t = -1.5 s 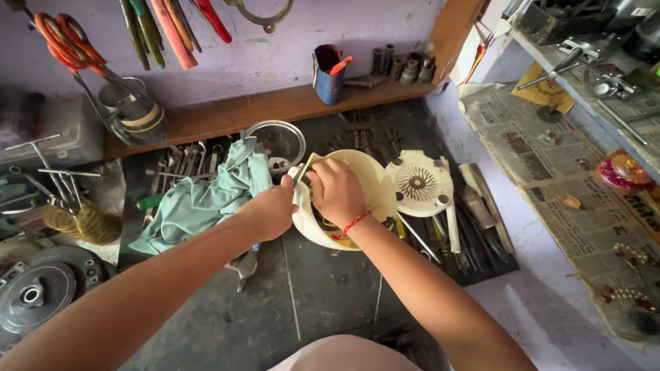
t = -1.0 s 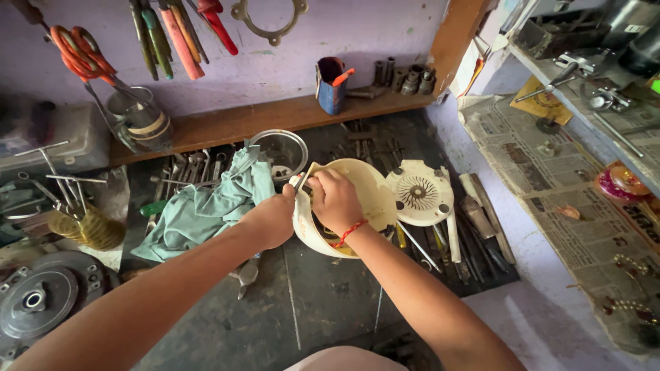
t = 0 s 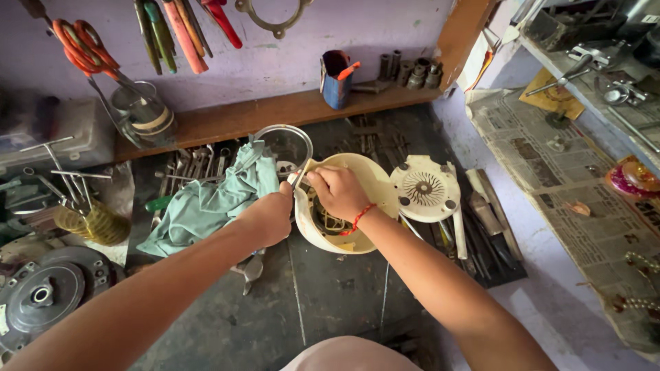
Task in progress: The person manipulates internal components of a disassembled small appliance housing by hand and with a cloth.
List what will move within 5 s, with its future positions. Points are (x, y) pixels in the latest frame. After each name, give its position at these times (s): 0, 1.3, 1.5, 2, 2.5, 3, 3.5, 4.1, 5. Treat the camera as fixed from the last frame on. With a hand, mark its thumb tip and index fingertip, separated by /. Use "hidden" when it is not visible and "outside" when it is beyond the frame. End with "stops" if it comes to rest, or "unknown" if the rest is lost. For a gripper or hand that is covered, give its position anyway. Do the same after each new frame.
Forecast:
right hand: (311, 174)/(314, 181) (313, 163)/(319, 181) (315, 164)/(318, 178) (313, 164)/(316, 189) (304, 175)/(304, 191) (304, 183)/(318, 178) (319, 188)/(320, 185) (305, 188)/(309, 180) (308, 180)/(317, 183)

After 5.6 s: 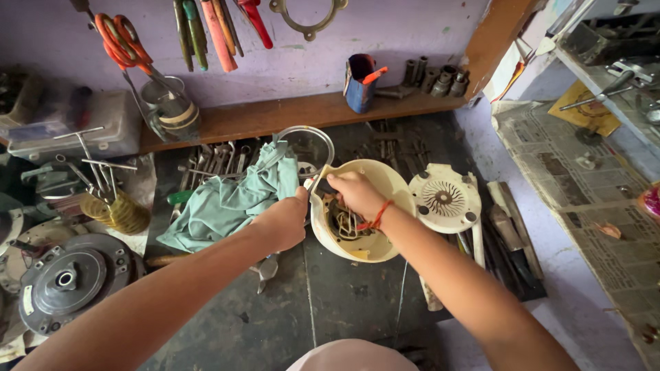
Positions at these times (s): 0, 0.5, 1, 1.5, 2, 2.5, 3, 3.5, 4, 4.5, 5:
cream plastic appliance housing: (361, 211) (362, 210) (361, 210) (361, 210) (360, 210) (362, 211) (364, 212) (370, 215) (369, 216) (370, 216) (377, 216)
blue-handled pliers: (311, 188) (315, 185) (313, 185) (314, 184) (313, 186) (315, 186) (318, 187) (270, 221) (279, 205) stops
left hand: (296, 224)/(298, 205) (298, 219)/(302, 201) (299, 223)/(300, 201) (300, 221)/(301, 199) (297, 219)/(302, 196) (299, 221)/(303, 201) (302, 222)/(306, 203) (289, 197)/(285, 186) (347, 182)/(349, 178) (337, 188)/(340, 183) (364, 204)/(350, 182)
right hand: (328, 174)/(325, 191) (334, 191)/(337, 187) (324, 189)/(335, 188) (322, 183)/(331, 185) (331, 177)/(330, 188) (331, 177)/(331, 187) (335, 177)/(331, 190) (359, 185)/(350, 190) (359, 187)/(352, 194) (362, 185)/(352, 192) (364, 183)/(356, 193)

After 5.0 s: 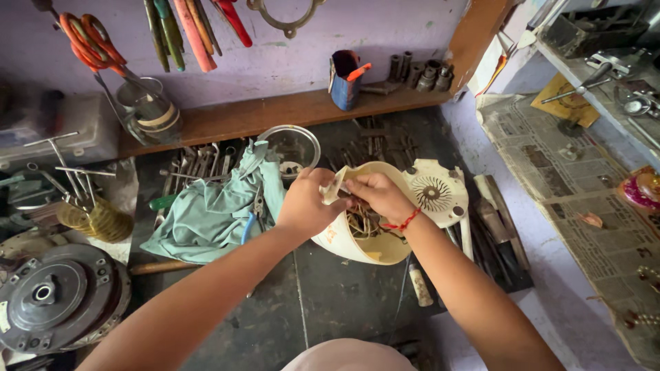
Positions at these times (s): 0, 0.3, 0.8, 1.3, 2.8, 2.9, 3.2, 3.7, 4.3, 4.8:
cream plastic appliance housing: (363, 214) (361, 213) (349, 203) (346, 202) (336, 193) stops
light green cloth: (214, 208) (214, 208) (214, 208) (214, 208) (214, 208) (214, 208) (214, 208) (214, 208) (214, 208) (231, 206)
blue-handled pliers: (255, 214) (255, 214) (255, 214) (255, 214) (255, 214) (255, 214) (249, 217) (235, 193) (191, 152) (235, 177)
left hand: (349, 203)/(335, 181) (346, 200)/(335, 176) (313, 176)/(311, 156) (309, 182)/(305, 159) (251, 201)/(226, 177) (247, 205)/(224, 183) (259, 230)/(241, 214) (228, 204)/(233, 186) (185, 163)/(175, 159) (257, 205)/(256, 177)
right hand: (349, 181)/(342, 191) (346, 181)/(340, 191) (326, 181)/(319, 164) (329, 185)/(323, 169) (369, 183)/(364, 181) stops

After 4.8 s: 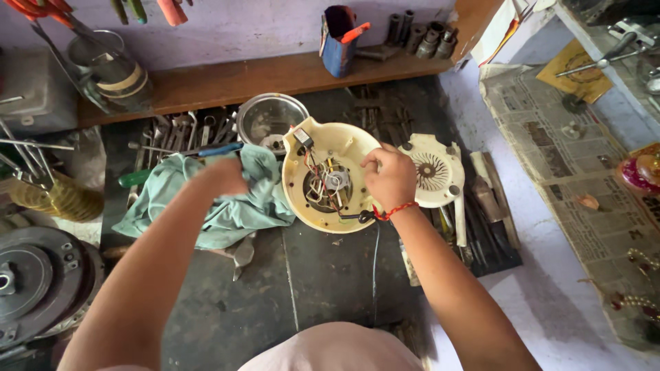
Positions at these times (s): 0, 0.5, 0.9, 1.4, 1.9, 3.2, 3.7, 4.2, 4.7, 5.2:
light green cloth: (211, 201) (206, 175) (229, 98) (553, 183) (374, 218) (354, 157) (356, 171) (409, 195) (407, 214) (448, 286)
left hand: (242, 183)/(241, 152) (173, 134)/(185, 125) (200, 70)/(175, 36) (348, 135)/(336, 89) (323, 153)/(315, 111) (315, 132)/(317, 122) (314, 142)/(323, 120) (318, 141)/(325, 110) stops
right hand: (371, 162)/(365, 163) (366, 159)/(362, 153) (363, 160)/(367, 135) (410, 145)/(407, 119) (365, 196)/(361, 166) (372, 195)/(364, 184) (367, 182)/(356, 177) (404, 148)/(396, 118) (357, 179)/(352, 166) (353, 184)/(359, 148)

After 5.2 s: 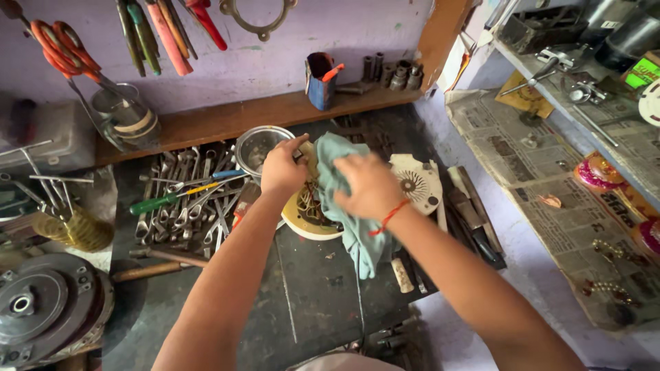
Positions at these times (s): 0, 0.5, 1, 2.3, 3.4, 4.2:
light green cloth: (349, 191) (348, 196) (345, 184) (343, 166) (339, 175) (302, 60)
left hand: (305, 160)/(307, 135) (304, 161)/(306, 136) (303, 159)/(307, 133) (303, 157)/(304, 136) (300, 151)/(299, 135) (301, 95)/(266, 26)
right hand: (334, 193)/(336, 162) (339, 178)/(340, 171) (339, 188)/(332, 176) (343, 184)/(330, 159) (326, 195)/(316, 177) (327, 100)/(340, 58)

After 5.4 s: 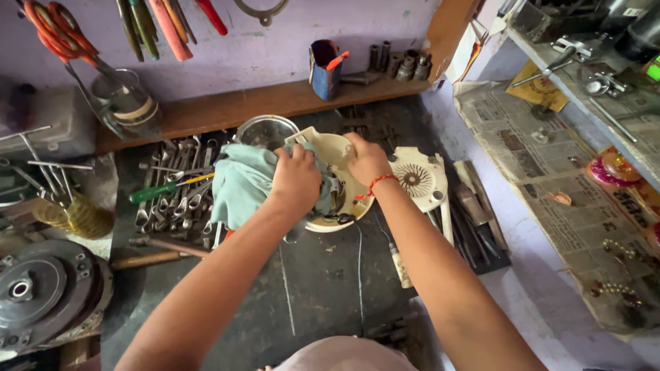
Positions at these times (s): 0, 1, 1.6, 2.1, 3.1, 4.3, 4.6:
cream plastic appliance housing: (332, 182) (337, 184) (333, 182) (329, 166) (336, 190) (332, 182) (335, 179)
light green cloth: (258, 185) (282, 170) (292, 176) (300, 196) (301, 158) (278, 148) (280, 157)
left hand: (311, 181)/(306, 175) (303, 195)/(309, 179) (302, 184)/(299, 161) (317, 211)/(310, 196) (302, 127)/(286, 117) (290, 142)/(289, 119) (311, 195)/(311, 174)

